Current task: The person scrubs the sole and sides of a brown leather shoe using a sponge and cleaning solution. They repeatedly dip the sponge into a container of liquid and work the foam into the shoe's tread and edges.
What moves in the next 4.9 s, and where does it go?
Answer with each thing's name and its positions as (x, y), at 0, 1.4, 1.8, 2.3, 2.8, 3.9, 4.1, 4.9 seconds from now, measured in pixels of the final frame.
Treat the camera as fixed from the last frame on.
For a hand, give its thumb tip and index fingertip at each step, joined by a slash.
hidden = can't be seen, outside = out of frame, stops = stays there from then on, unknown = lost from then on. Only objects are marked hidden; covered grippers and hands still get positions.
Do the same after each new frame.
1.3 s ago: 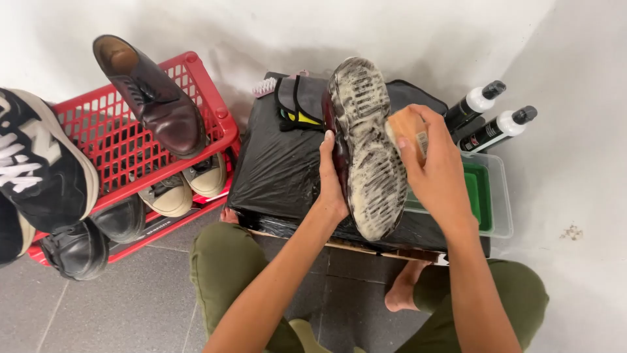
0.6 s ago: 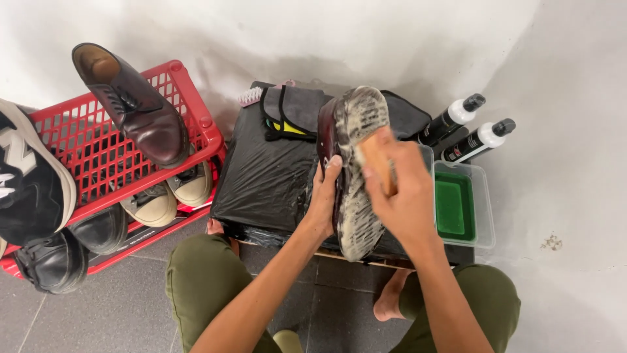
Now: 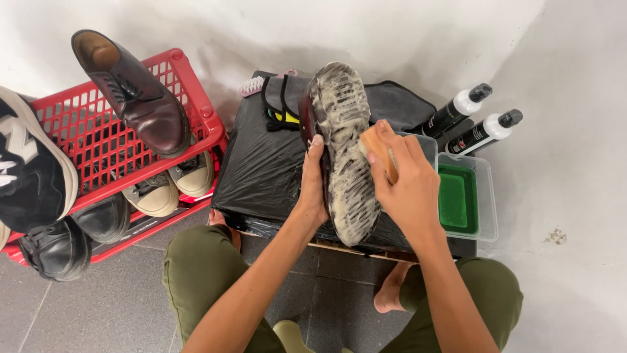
brown leather shoe with soapy sole: (343, 153) (323, 138) (323, 136) (319, 136) (333, 142) (316, 137) (308, 130) (328, 146)
wooden scrub brush: (378, 153) (366, 173) (378, 169) (365, 182) (398, 152) (366, 165) (334, 189) (345, 183)
left hand: (328, 119)/(328, 119) (301, 99)/(312, 112) (300, 97)/(311, 112) (295, 106)/(306, 117) (311, 107)/(320, 115) (297, 120)/(286, 120) (292, 124)/(287, 120) (315, 126)/(301, 121)
right hand: (373, 153)/(377, 139) (352, 178)/(363, 168) (365, 172)/(375, 164) (349, 185)/(357, 168) (387, 159)/(415, 124) (358, 169)/(369, 155) (328, 201)/(339, 180) (345, 192)/(354, 162)

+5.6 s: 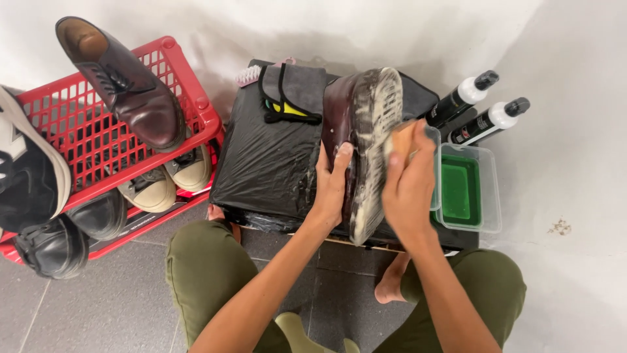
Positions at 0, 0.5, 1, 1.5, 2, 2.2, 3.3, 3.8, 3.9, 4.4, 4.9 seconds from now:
brown leather shoe with soapy sole: (362, 152) (356, 146) (378, 165) (382, 160) (372, 155) (357, 146) (313, 117) (305, 119) (307, 118) (323, 119) (352, 128)
wooden scrub brush: (404, 145) (368, 165) (421, 122) (433, 118) (404, 140) (386, 146) (330, 202) (364, 171) (369, 166) (348, 175) (394, 146)
left hand: (359, 137)/(331, 117) (353, 134)/(327, 117) (380, 154)/(353, 126) (377, 153)/(354, 119) (373, 146)/(350, 122) (348, 119)/(334, 107) (291, 121)/(327, 107) (281, 128)/(318, 107) (290, 116)/(325, 105) (310, 113)/(323, 113) (358, 135)/(332, 111)
right hand: (399, 155)/(416, 129) (368, 176)/(381, 148) (425, 128)/(447, 102) (424, 129)/(458, 91) (394, 150)/(408, 120) (384, 159)/(397, 127) (325, 216)/(330, 189) (364, 164)/(353, 194) (349, 176)/(348, 181) (341, 189)/(351, 158) (392, 156)/(402, 134)

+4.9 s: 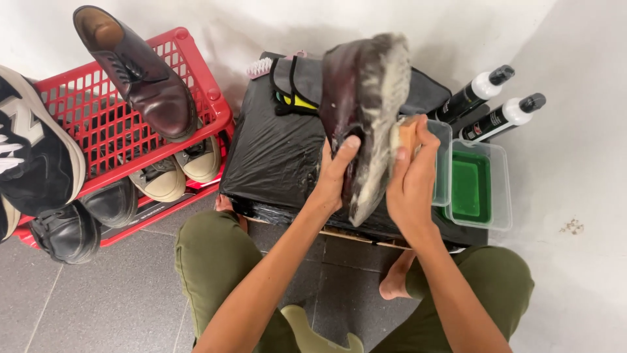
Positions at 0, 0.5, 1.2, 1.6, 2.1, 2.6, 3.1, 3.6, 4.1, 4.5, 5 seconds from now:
brown leather shoe with soapy sole: (364, 123) (365, 126) (388, 128) (378, 125) (377, 130) (381, 131) (378, 134) (382, 141) (376, 146) (378, 150) (359, 143)
wooden scrub brush: (407, 141) (382, 154) (474, 105) (442, 90) (419, 131) (472, 65) (428, 150) (474, 66) (442, 121) (436, 136) (470, 136)
left hand: (371, 129)/(345, 106) (369, 138)/(351, 114) (393, 157)/(345, 109) (386, 142)/(333, 102) (388, 144)/(339, 109) (385, 159)/(336, 110) (377, 163)/(346, 106) (377, 162)/(342, 112) (347, 120)/(370, 129) (373, 103)/(355, 111) (349, 136)/(365, 133)
right hand: (405, 151)/(415, 129) (384, 165)/(389, 142) (453, 125)/(487, 79) (414, 130)/(419, 107) (421, 126)/(425, 88) (462, 91)/(470, 31) (424, 170)/(419, 149) (450, 109)/(439, 79) (472, 109)/(452, 85) (463, 131)/(453, 100) (507, 132)/(498, 92)

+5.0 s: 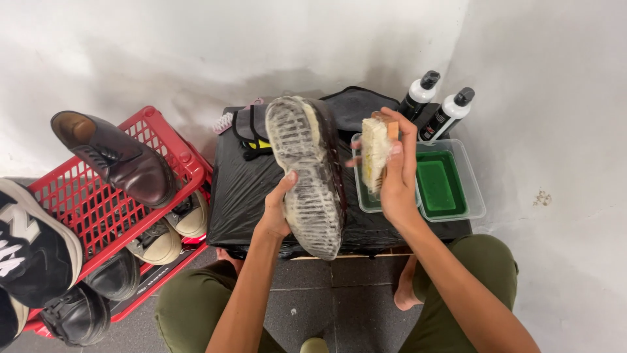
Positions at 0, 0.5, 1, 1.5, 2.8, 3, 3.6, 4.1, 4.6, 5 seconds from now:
brown leather shoe with soapy sole: (308, 174) (342, 185) (328, 173) (316, 166) (310, 184) (320, 196) (295, 170) (275, 166) (270, 168) (275, 176)
wooden scrub brush: (378, 152) (364, 130) (377, 138) (395, 146) (289, 236) (291, 162) (294, 232) (297, 211) (295, 206) (318, 230)
left hand: (293, 171)/(314, 162) (339, 203)/(325, 150) (324, 194)/(304, 138) (311, 186)/(293, 129) (299, 179)/(335, 180) (314, 181)/(321, 167) (265, 158)/(321, 155) (241, 159)/(291, 143) (246, 161)/(287, 145) (243, 169)/(278, 149)
right hand: (402, 143)/(390, 109) (358, 133)/(334, 106) (369, 151)/(349, 119) (386, 163)/(374, 131) (283, 262)/(280, 243) (281, 187)/(290, 163) (290, 254)/(292, 229) (292, 238)/(278, 211) (293, 232)/(282, 203) (322, 251)/(320, 228)

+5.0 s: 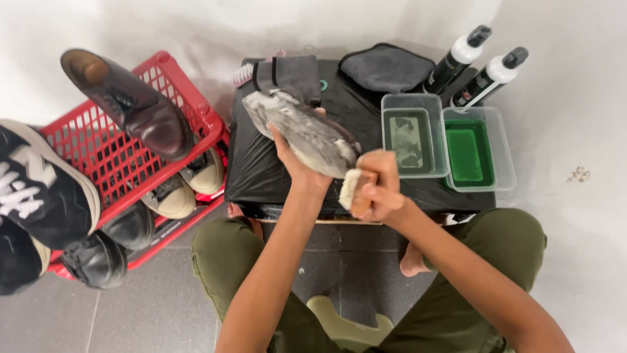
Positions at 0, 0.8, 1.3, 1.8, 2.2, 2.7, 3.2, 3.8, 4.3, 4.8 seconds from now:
brown leather shoe with soapy sole: (306, 134) (290, 112) (328, 101) (323, 123) (334, 129) (352, 130) (342, 130) (340, 133) (344, 132) (354, 132)
wooden scrub brush: (358, 191) (387, 145) (407, 140) (393, 141) (393, 131) (402, 124) (368, 147) (358, 169) (364, 163) (392, 127)
left hand: (273, 124)/(311, 105) (286, 112)/(274, 117) (288, 108)/(308, 86) (286, 100)/(337, 96) (293, 114)/(332, 105) (333, 117)/(324, 107) (327, 115)/(313, 108) (323, 103)/(312, 101) (326, 119)/(308, 106) (338, 120)/(319, 105)
right hand: (359, 213)/(361, 190) (397, 142)/(394, 113) (416, 138)/(418, 109) (394, 148)/(401, 128) (390, 136)/(398, 123) (396, 127)/(403, 118) (362, 149)/(376, 157) (357, 159)/(366, 160) (352, 169)/(370, 169) (385, 134)/(389, 133)

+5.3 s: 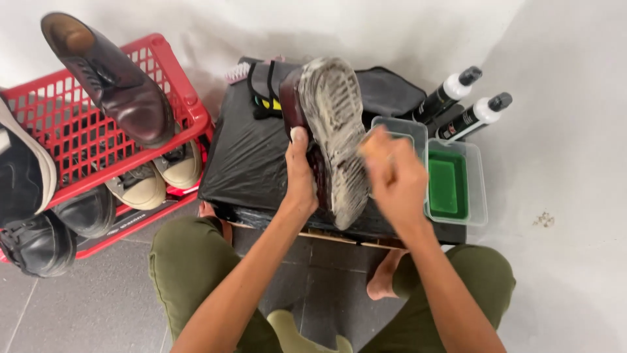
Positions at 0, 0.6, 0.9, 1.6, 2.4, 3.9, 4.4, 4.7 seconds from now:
brown leather shoe with soapy sole: (331, 141) (322, 138) (323, 141) (323, 136) (311, 129) (279, 117) (277, 123) (271, 121)
wooden scrub brush: (376, 153) (356, 167) (350, 176) (365, 162) (341, 198) (348, 185) (352, 199) (355, 210)
left hand: (305, 116)/(304, 107) (300, 112)/(295, 110) (299, 103)/(321, 110) (284, 98)/(317, 105) (269, 96)/(306, 104) (222, 74)/(271, 88) (211, 80)/(254, 87) (200, 82)/(248, 89)
right hand: (366, 153)/(379, 154) (345, 169)/(361, 171) (336, 181)/(356, 177) (356, 161)/(371, 167) (332, 209)/(343, 197) (338, 195)/(348, 189) (342, 204)/(350, 200) (341, 221)/(351, 206)

